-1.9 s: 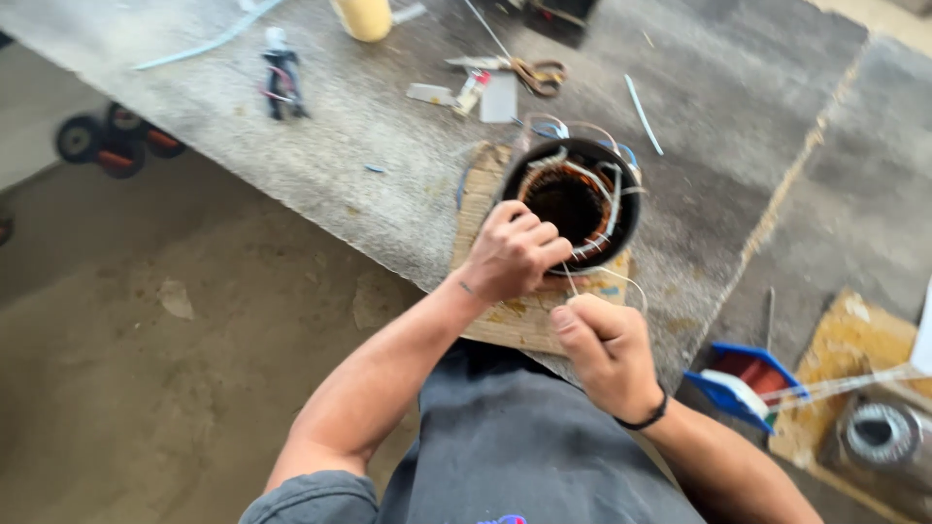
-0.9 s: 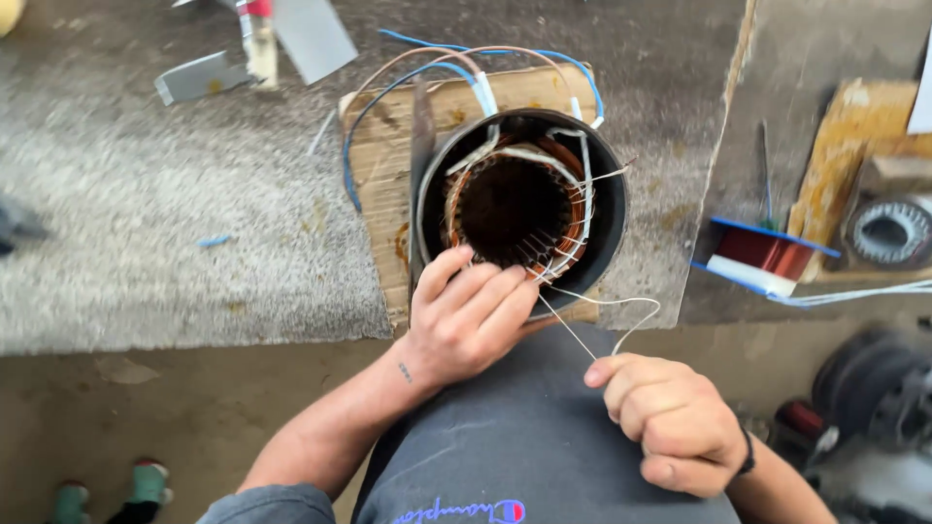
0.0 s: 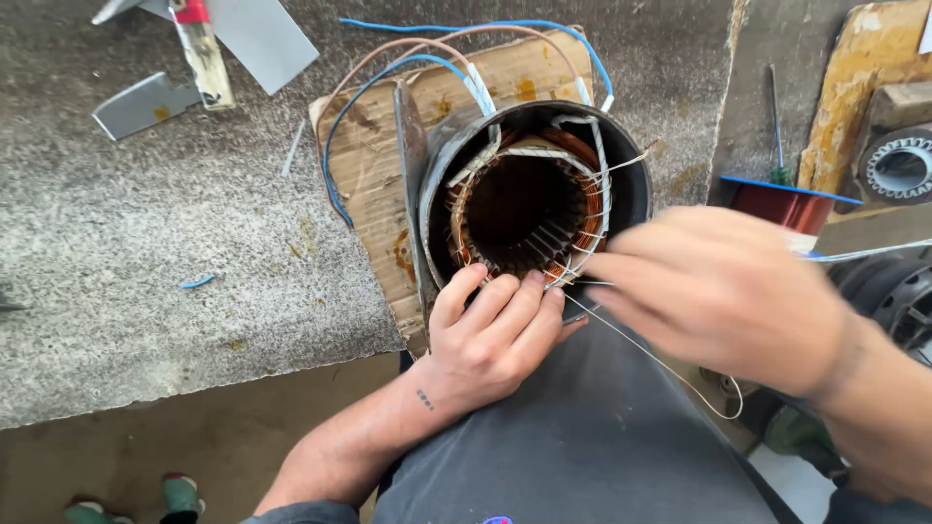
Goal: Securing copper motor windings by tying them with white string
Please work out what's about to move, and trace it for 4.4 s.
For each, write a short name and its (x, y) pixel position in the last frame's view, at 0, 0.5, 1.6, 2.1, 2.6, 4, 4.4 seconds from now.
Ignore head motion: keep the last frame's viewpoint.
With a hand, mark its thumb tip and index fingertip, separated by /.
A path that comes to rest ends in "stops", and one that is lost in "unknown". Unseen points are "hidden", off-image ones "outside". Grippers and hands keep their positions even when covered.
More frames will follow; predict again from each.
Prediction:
white string: (648, 354) (568, 312) (751, 327) (601, 292) (598, 297) (676, 431) (686, 408)
motor stator with copper windings: (530, 215) (532, 218) (540, 219) (546, 221) (539, 220) (537, 208) (508, 214)
left hand: (585, 317)/(552, 297) (568, 308)/(543, 311) (587, 316)/(561, 302) (591, 317)/(563, 301) (584, 315)/(559, 292) (595, 302)/(554, 281) (591, 278)/(541, 278)
right hand: (606, 299)/(607, 273) (602, 327)/(603, 331) outside/(830, 416) (617, 305)/(659, 312) (635, 309)/(630, 302) (738, 385)/(672, 384) (743, 281)/(709, 322)

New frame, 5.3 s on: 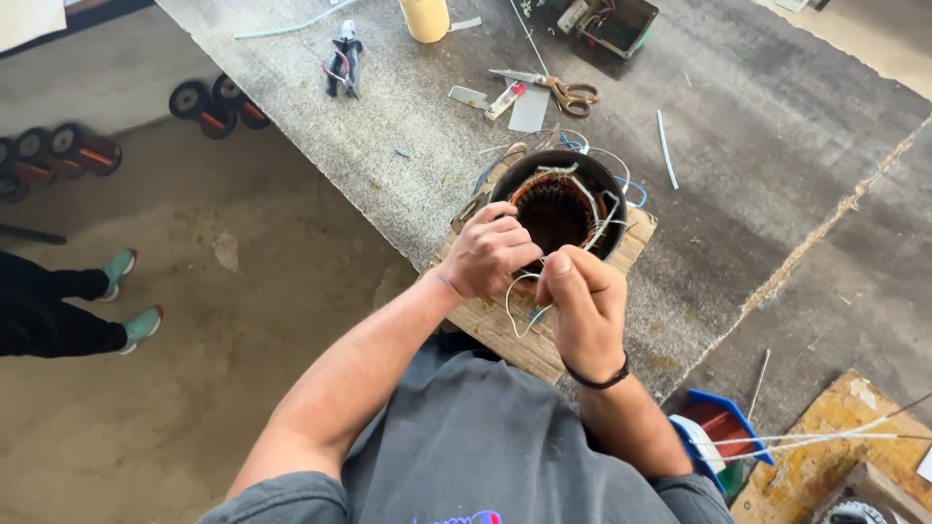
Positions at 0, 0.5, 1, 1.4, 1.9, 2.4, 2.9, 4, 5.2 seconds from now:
white string: (517, 298) (514, 346) (513, 323) (508, 341) (527, 344) (546, 347) (566, 351) (593, 342) (578, 329)
motor stator with copper windings: (558, 213) (568, 230) (565, 230) (568, 225) (510, 216) (539, 224) (555, 223) stops
left hand: (552, 284)/(533, 255) (551, 304)/(542, 267) (552, 308)/(542, 270) (550, 302)/(552, 263) (505, 298)/(525, 296) (540, 291)/(536, 298) (551, 285)/(552, 285) (580, 300)/(588, 301) (571, 277)/(572, 284)
right hand: (553, 254)/(537, 299) (547, 309)/(544, 349) (560, 303)/(550, 345) (558, 329)/(548, 358) (554, 381)/(516, 346) (605, 420)/(578, 399) (640, 392)/(622, 359) outside/(562, 513) (464, 506)/(476, 496)

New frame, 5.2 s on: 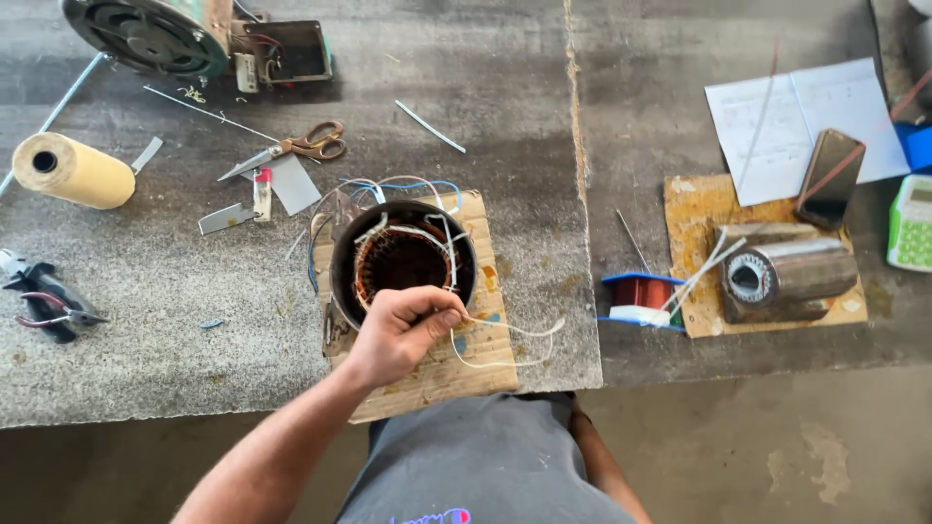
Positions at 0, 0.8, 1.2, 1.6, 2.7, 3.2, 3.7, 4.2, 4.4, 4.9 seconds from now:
white string: (507, 342) (510, 355) (506, 360) (509, 365) (432, 331) (403, 387) (437, 354) (467, 373) (463, 363) (447, 323)
black smartphone: hidden (610, 340) (555, 181) stops
left hand: (462, 308)/(468, 313) (466, 334)/(470, 338) (464, 340)/(465, 339) (465, 340)/(469, 340) (440, 350)/(411, 307) (430, 341)/(416, 319) (410, 332)/(407, 311) (404, 313)/(398, 308) (413, 323)/(403, 305) (418, 331)/(412, 309)
right hand: (542, 494)/(542, 477) (599, 399)/(632, 349) (556, 216)/(571, 184) (537, 211)/(566, 186) (463, 243)/(461, 288) (439, 403)/(478, 410) (487, 436)/(513, 432) (424, 313)/(442, 311) (424, 310)/(439, 316) (499, 356)/(549, 403)

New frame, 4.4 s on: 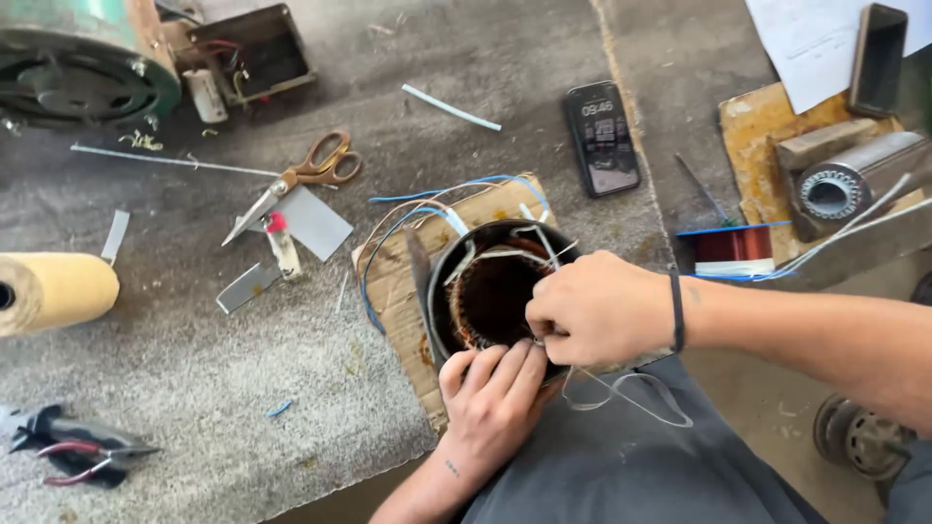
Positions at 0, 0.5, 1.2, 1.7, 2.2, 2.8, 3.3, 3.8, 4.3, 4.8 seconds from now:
white string: (619, 389) (677, 390) (639, 298) (596, 328) (554, 332) (555, 336) (558, 330) (578, 334) (606, 358) (577, 339)
left hand: (569, 370)/(541, 348) (570, 374)/(548, 347) (575, 377)/(549, 354) (572, 375)/(551, 347) (542, 353)/(540, 348) (539, 354)/(540, 341) (550, 355)/(552, 342) (551, 355)/(549, 343) (554, 357)/(554, 340) (569, 372)/(559, 350)
right hand: (550, 340)/(563, 339) (900, 478)/(840, 456) (798, 362)/(737, 309) (611, 349)/(625, 352) (560, 336)/(571, 327) (579, 333)/(591, 335) (568, 326)/(593, 325) (579, 364)/(611, 328) (654, 414)/(679, 411) (593, 293)/(586, 340)

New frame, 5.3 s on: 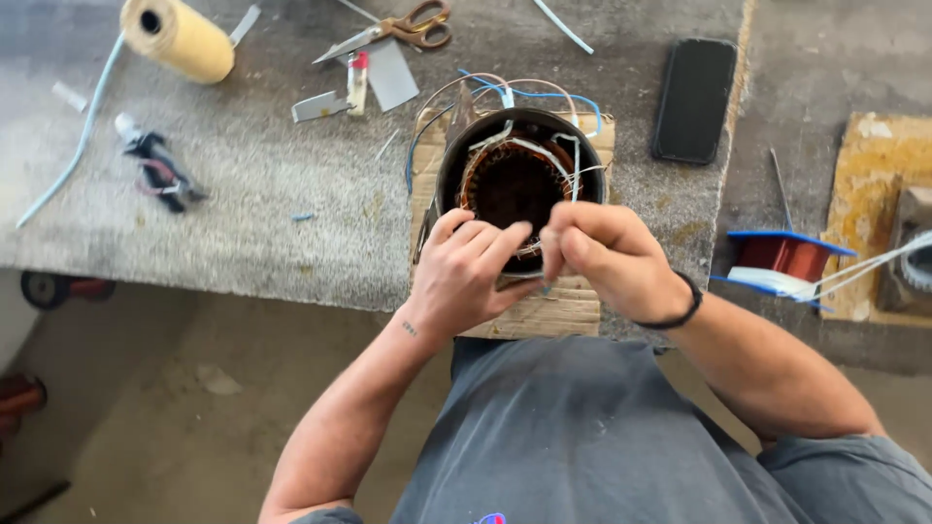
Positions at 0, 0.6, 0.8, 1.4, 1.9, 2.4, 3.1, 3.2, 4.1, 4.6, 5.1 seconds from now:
white string: (542, 262) (561, 272) (541, 275) (510, 280) (523, 280) (528, 257) (562, 241) (542, 235) (513, 258) (510, 329) (516, 243)
motor stator with copper windings: (520, 189) (518, 192) (514, 197) (498, 182) (509, 179) (510, 173) (506, 173) (507, 174) (490, 165) (493, 166) (502, 166)
left hand: (544, 277)/(524, 231) (560, 263)/(527, 250) (555, 272)/(517, 252) (527, 268)/(482, 240) (532, 260)/(487, 235) (530, 259)/(501, 230) (487, 207)/(501, 217) (489, 209)/(503, 216) (480, 213)/(491, 215) (482, 219)/(493, 217) (488, 226)/(500, 219)
right hand: (559, 239)/(543, 268) (540, 309)/(553, 342) (540, 301)/(552, 335) (499, 367)/(526, 372) (504, 388)/(520, 383) (533, 368)/(541, 370) outside/(693, 501) unknown

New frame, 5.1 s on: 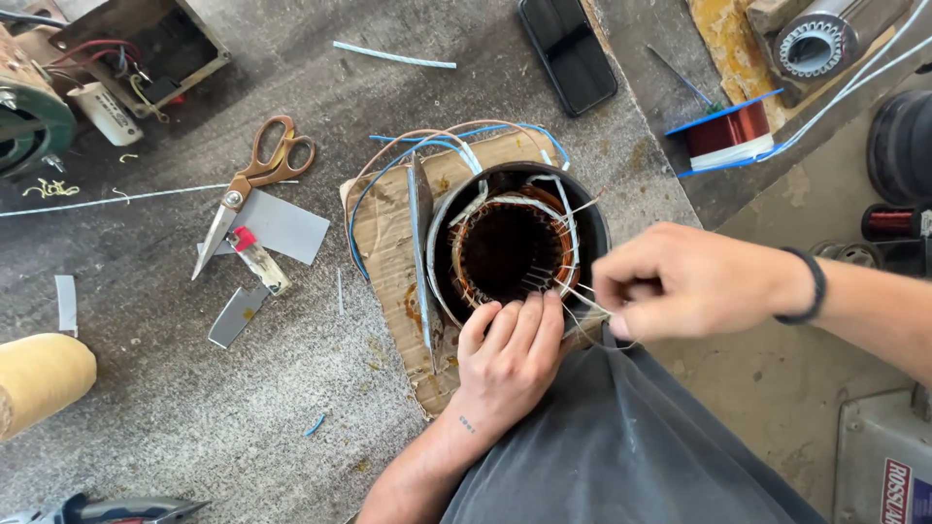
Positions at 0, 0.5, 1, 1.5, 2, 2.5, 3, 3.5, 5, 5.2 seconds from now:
white string: (590, 309) (616, 299) (684, 312) (691, 345) (623, 282) (606, 290) (608, 321) (619, 359) hidden hidden
left hand: (563, 319)/(554, 298) (575, 323)/(554, 295) (586, 324)/(562, 291) (585, 320)/(563, 295) (578, 309)/(564, 294) (564, 302)/(559, 293) (591, 311)/(554, 298) (561, 309)/(549, 315) (573, 285)/(554, 304) (548, 288)/(547, 299)
right hand: (618, 329)/(626, 322) (663, 323)/(644, 330) (795, 371)/(812, 390) (845, 405)/(851, 422) unknown

